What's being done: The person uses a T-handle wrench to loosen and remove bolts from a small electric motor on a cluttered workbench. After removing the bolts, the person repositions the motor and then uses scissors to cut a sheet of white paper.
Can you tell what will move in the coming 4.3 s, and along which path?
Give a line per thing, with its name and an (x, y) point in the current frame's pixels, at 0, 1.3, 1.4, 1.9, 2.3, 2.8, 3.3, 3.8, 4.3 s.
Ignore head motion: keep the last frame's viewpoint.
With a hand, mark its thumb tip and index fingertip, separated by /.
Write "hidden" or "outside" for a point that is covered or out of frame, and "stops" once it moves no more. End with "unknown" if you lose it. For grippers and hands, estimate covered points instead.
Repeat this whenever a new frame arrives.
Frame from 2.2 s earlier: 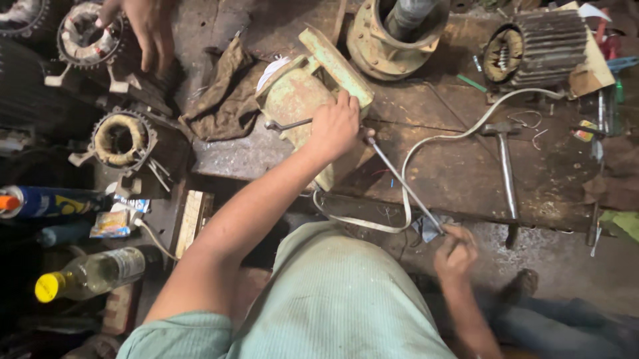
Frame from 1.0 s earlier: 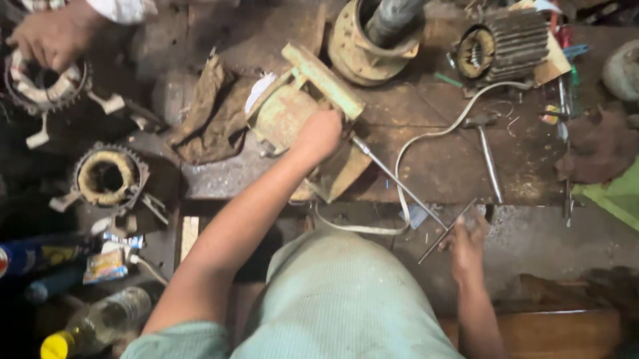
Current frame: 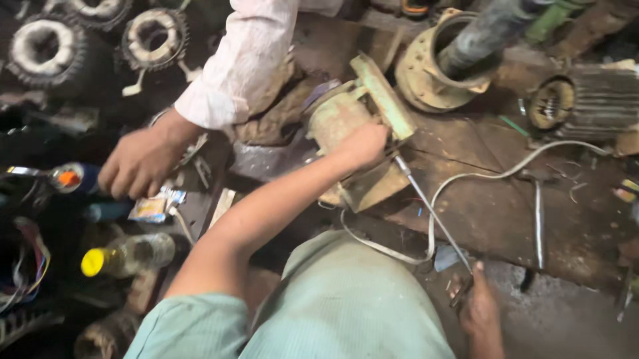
right hand: (477, 264)/(458, 272) (473, 292)/(487, 260) (479, 291)/(487, 261) (477, 276)/(479, 266) (474, 284)/(480, 262) (470, 290)/(489, 267) (484, 252)/(465, 260) (478, 288)/(486, 264) (477, 293)/(501, 272)

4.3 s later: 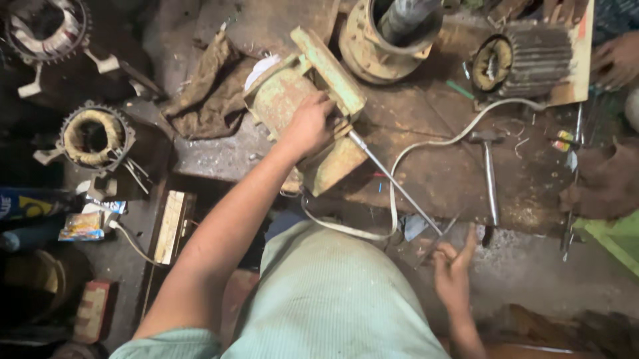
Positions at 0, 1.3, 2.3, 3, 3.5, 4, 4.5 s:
T-handle socket wrench: (400, 188) (398, 185) (398, 193) (390, 189) (391, 199) (398, 217) (400, 213)
steel ring spanner: (294, 143) (292, 140) (294, 140) (300, 122) (299, 130) (302, 145) (301, 145)
left hand: (335, 121)/(334, 109) (335, 121)/(334, 108) (326, 128)/(332, 111) (296, 127)/(296, 130) (299, 134)/(298, 134) (295, 159)/(305, 137) (297, 155)/(304, 138)
right hand: (440, 256)/(459, 232) (437, 241)/(440, 225) (433, 247)/(464, 225) (411, 234)/(428, 222) (442, 230)/(428, 236) (445, 245)/(441, 249) (440, 242)/(426, 249)

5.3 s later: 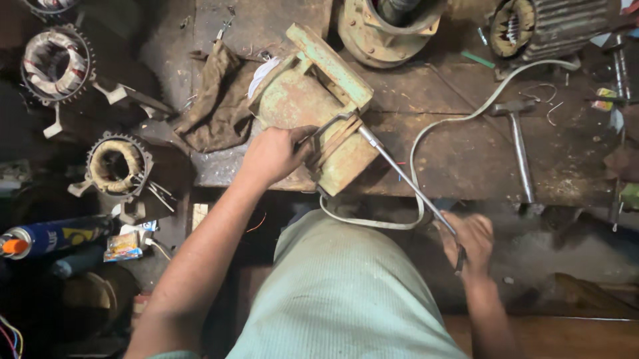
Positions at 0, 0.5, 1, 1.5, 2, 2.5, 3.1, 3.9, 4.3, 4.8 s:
T-handle socket wrench: (411, 183) (409, 186) (424, 217) (451, 239) (429, 187) (412, 169) (411, 167) (413, 183) (423, 203) (437, 219)
steel ring spanner: (308, 138) (311, 140) (311, 143) (317, 147) (320, 137) (319, 113) (322, 108) (328, 99) (331, 90) (324, 105)
left hand: (310, 145)/(313, 131) (311, 144)/(305, 141) (310, 153)/(308, 145) (311, 167)/(307, 165) (313, 149)/(314, 134) (319, 113)/(315, 120) (358, 97)/(353, 97) (343, 91)/(337, 120) (336, 115)/(327, 138) (325, 154)/(311, 162)
right hand: (438, 225)/(445, 216) (470, 216)/(448, 222) (474, 254)/(472, 261) (475, 274)/(488, 273) (481, 210)/(480, 222) (453, 194)/(450, 200) (450, 189)/(447, 191) (461, 219)/(485, 214) (500, 232)/(476, 237) (473, 259)/(485, 251)

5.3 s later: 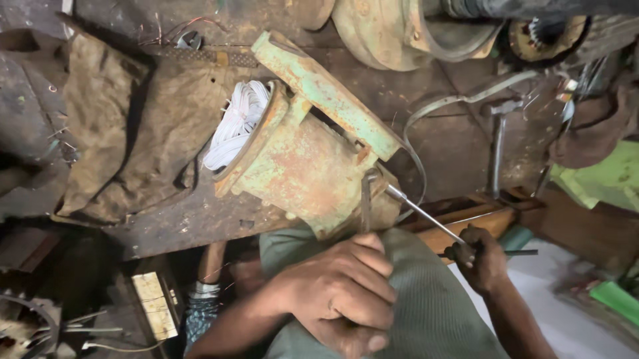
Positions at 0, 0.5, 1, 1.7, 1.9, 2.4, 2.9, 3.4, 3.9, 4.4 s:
T-handle socket wrench: (429, 217) (443, 206) (427, 174) (539, 151) (543, 120) (537, 128) stops
steel ring spanner: (366, 221) (324, 230) (236, 201) (152, 173) (145, 171) (126, 164) stops
pale green electric motor with cable: (310, 155) (310, 155) (310, 155) (310, 155) (310, 155) (314, 147) (312, 144) (319, 146) (319, 145) (315, 143)
metal-handled hammer: (498, 143) (498, 143) (498, 143) (498, 143) (498, 143) (493, 147) (390, 216) (403, 227) (393, 236) (451, 192)
left hand: (382, 342)/(347, 314) (309, 322)/(306, 301) outside (191, 190)/(195, 171) (158, 170)/(158, 141) (189, 140)/(166, 95) (228, 99)/(212, 79) (243, 104)/(203, 73) (240, 104)/(211, 82) (220, 108)/(213, 91)
right hand: (471, 229)/(475, 247) (486, 220)/(490, 238) (474, 194)/(467, 201) (525, 180)/(545, 167) (528, 145)/(538, 133) (480, 161)/(481, 156) (394, 211)/(392, 214) (389, 234)/(383, 242) (380, 249)/(374, 241) (438, 210)/(461, 198)

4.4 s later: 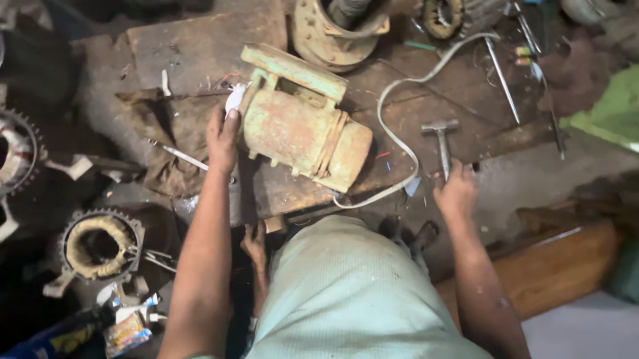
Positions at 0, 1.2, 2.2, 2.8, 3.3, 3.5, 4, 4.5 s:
pale green electric motor with cable: (302, 125) (339, 127) (342, 133) (288, 151) (275, 117) stops
left hand: (235, 107)/(235, 108) (253, 110)/(218, 141) (263, 129)/(278, 134) (265, 216)/(248, 196) (307, 178)/(265, 171) (326, 192)/(287, 176) (300, 185)/(297, 185) (299, 182)/(318, 145)
right hand: (439, 175)/(454, 156) (414, 87)/(411, 86) (397, 131)/(410, 107) (292, 108)/(294, 65) (272, 72)/(261, 54) (371, 105)/(376, 90) (403, 140)/(411, 116) (323, 163)/(333, 118)

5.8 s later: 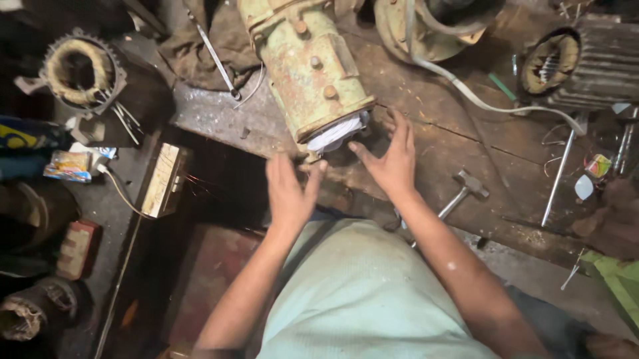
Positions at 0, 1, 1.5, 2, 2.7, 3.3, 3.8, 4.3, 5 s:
metal-handled hammer: (451, 204) (451, 204) (451, 204) (451, 204) (451, 204) (451, 204) (451, 204) (450, 207) (468, 213)
left hand: (321, 167)/(299, 157) (327, 155)/(336, 141) (323, 147)/(310, 135) (324, 145)/(323, 136) (333, 134)/(337, 104) (313, 145)/(324, 139) (329, 151)/(336, 139) (297, 158)/(292, 143) (322, 158)/(329, 139)
right hand: (352, 144)/(395, 106) (372, 196)/(388, 179) outside (394, 291)/(401, 256) outside outside (594, 271)/(607, 262) (432, 208)/(461, 189) (417, 192)/(436, 176)

